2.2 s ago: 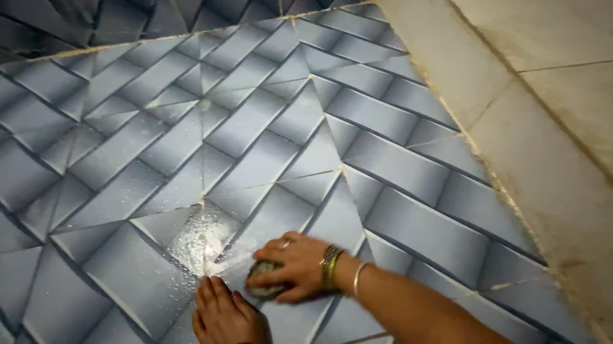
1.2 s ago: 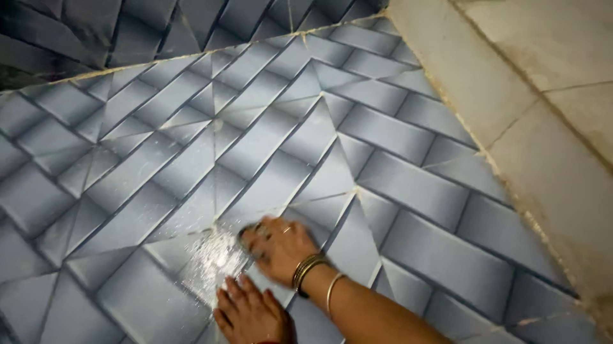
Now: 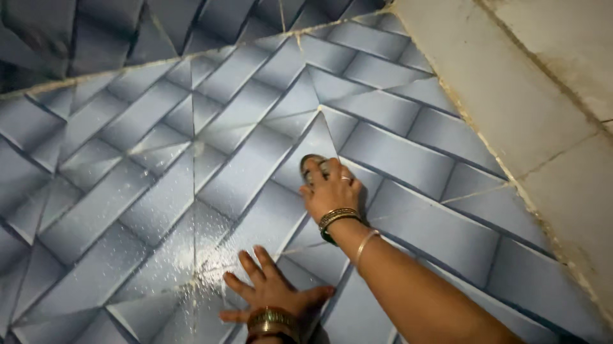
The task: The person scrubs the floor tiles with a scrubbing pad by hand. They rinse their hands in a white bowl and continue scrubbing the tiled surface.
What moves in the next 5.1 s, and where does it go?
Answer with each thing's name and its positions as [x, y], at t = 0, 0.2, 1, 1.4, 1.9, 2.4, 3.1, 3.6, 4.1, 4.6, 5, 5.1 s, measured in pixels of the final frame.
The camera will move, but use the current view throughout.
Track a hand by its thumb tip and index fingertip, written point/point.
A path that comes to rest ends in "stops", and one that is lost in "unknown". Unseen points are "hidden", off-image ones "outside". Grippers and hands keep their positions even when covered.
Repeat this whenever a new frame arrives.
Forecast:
dark oval scrub brush: [318, 175] [255, 222] [371, 282] [387, 298] [365, 294] [379, 249] [394, 306] [381, 292] [406, 263] [432, 238] [407, 233] [474, 235]
left hand: [330, 295]/[255, 250] [326, 291]/[259, 252] outside/[324, 286] outside/[330, 290] [347, 333]/[328, 295] [353, 328]/[333, 291] [352, 331]/[332, 293] [357, 332]/[340, 293] [385, 324]/[365, 286] [392, 320]/[374, 280] stops
right hand: [293, 196]/[298, 170] [252, 235]/[252, 206] [356, 295]/[365, 257] [370, 308]/[380, 269] [354, 317]/[358, 276] [372, 276]/[376, 245] [372, 312]/[380, 275] [368, 310]/[370, 271] [396, 284]/[399, 250] [411, 264]/[418, 232] [401, 260]/[407, 230] [441, 247]/[456, 221]

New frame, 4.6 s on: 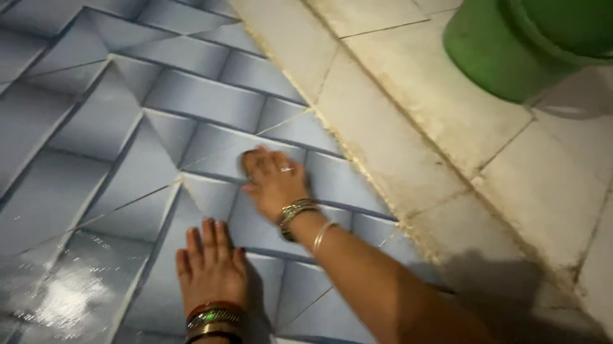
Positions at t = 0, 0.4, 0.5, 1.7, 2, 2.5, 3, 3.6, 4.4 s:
dark oval scrub brush: [261, 167] [238, 167] [295, 157] [202, 259] [200, 306] [193, 319] [87, 321] [35, 335] [17, 333]
left hand: [237, 248]/[217, 219] [240, 246]/[218, 215] [240, 247]/[219, 215] [189, 301]/[170, 273] [169, 332]/[145, 304] [180, 336]/[149, 309] [97, 329]/[72, 311] [58, 341]/[25, 326] outside
right hand: [246, 195]/[248, 165] [237, 194]/[238, 165] [271, 173]/[281, 148] [190, 281]/[193, 238] [191, 325]/[181, 283] outside/[183, 331] outside/[102, 325] outside outside

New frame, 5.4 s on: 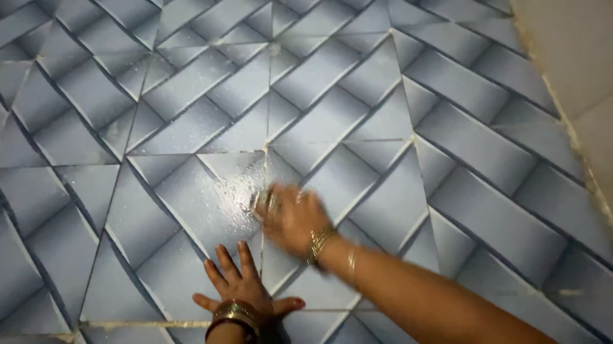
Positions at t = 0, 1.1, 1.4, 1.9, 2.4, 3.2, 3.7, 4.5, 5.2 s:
dark oval scrub brush: [270, 207] [167, 270] [128, 304] [86, 288] [123, 328] outside outside outside outside
left hand: [303, 309]/[240, 246] [196, 324]/[102, 312] [179, 320]/[111, 303] [193, 337]/[102, 315] outside/[91, 325] outside outside outside outside
right hand: [270, 232]/[260, 213] [180, 290]/[166, 261] [150, 323]/[133, 290] [123, 312]/[101, 283] [146, 319]/[113, 296] outside outside outside outside

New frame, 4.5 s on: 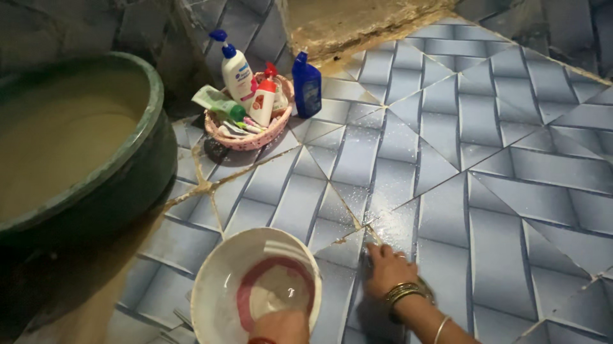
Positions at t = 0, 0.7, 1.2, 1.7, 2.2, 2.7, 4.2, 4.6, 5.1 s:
dark oval scrub brush: [375, 265] [429, 287] [429, 287] [434, 257] [471, 195] [445, 187] [420, 166] [417, 172] [437, 157]
white plastic bucket: [259, 291] [311, 288] [311, 288] [311, 288] [311, 288] hidden hidden hidden hidden
left hand: [305, 317]/[297, 309] [303, 234]/[311, 242] [344, 182]/[350, 182] [418, 215]/[406, 204] [444, 259]/[424, 214] [422, 258]/[388, 213] [399, 256]/[348, 215] [404, 251]/[350, 213] [398, 230]/[359, 201]
right hand: [370, 286]/[368, 240] [329, 238]/[317, 235] [365, 206]/[355, 198] [406, 258]/[410, 237] [439, 217]/[451, 195] [400, 213]/[407, 187] [385, 200]/[383, 177] [383, 205]/[381, 181] [394, 188]/[394, 170]

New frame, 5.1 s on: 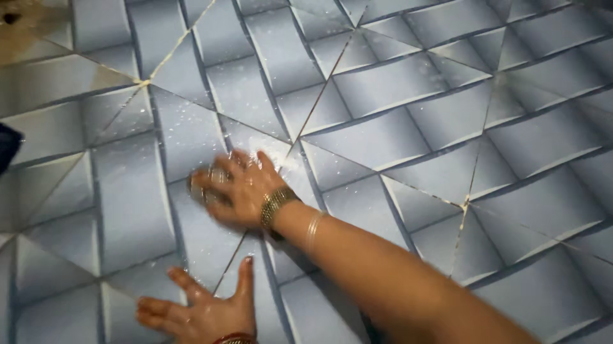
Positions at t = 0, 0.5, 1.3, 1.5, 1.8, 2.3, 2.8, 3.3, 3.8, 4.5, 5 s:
dark oval scrub brush: [213, 187] [195, 149] [157, 190] [184, 156] [173, 192] [151, 139] [87, 166] [47, 230] [114, 133] [80, 225] [139, 178]
left hand: [248, 266]/[165, 266] [249, 260]/[181, 265] [234, 252]/[166, 239] [235, 248]/[168, 238] [234, 246]/[164, 241] [231, 245]/[159, 241] [210, 244]/[149, 224] [221, 240]/[154, 224] [224, 229]/[150, 222] [211, 232]/[140, 223] [211, 226]/[128, 228]
right hand: [207, 214]/[194, 180] [187, 186]/[182, 155] [168, 213]/[154, 177] [178, 193]/[164, 159] [180, 208]/[159, 173] [154, 178]/[138, 145] [93, 192]/[88, 172] [70, 231]/[52, 204] [126, 152]/[121, 125] [105, 240]/[81, 209] [151, 199]/[133, 162]

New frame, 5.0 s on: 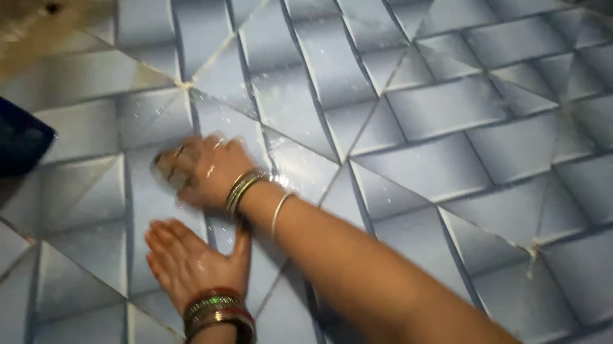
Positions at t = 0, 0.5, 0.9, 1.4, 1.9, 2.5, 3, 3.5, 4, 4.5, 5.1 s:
dark oval scrub brush: [178, 169] [279, 152] [189, 244] [274, 252] [315, 317] [326, 250] [326, 230] [334, 240] [342, 266] [383, 222] [386, 222]
left hand: [244, 227]/[159, 219] [232, 267]/[157, 254] [229, 312]/[151, 291] outside outside outside/[285, 320] outside/[272, 308] outside/[276, 297] outside/[270, 302] [369, 332]/[311, 260] [375, 296]/[312, 235]
right hand: [185, 190]/[171, 148] [238, 189]/[240, 151] [179, 284]/[169, 238] [251, 301]/[250, 253] [300, 343]/[304, 292] [320, 274]/[324, 234] [318, 262]/[322, 220] [334, 273]/[336, 228] [334, 296]/[342, 250] [367, 255]/[373, 210] [361, 243]/[371, 207]

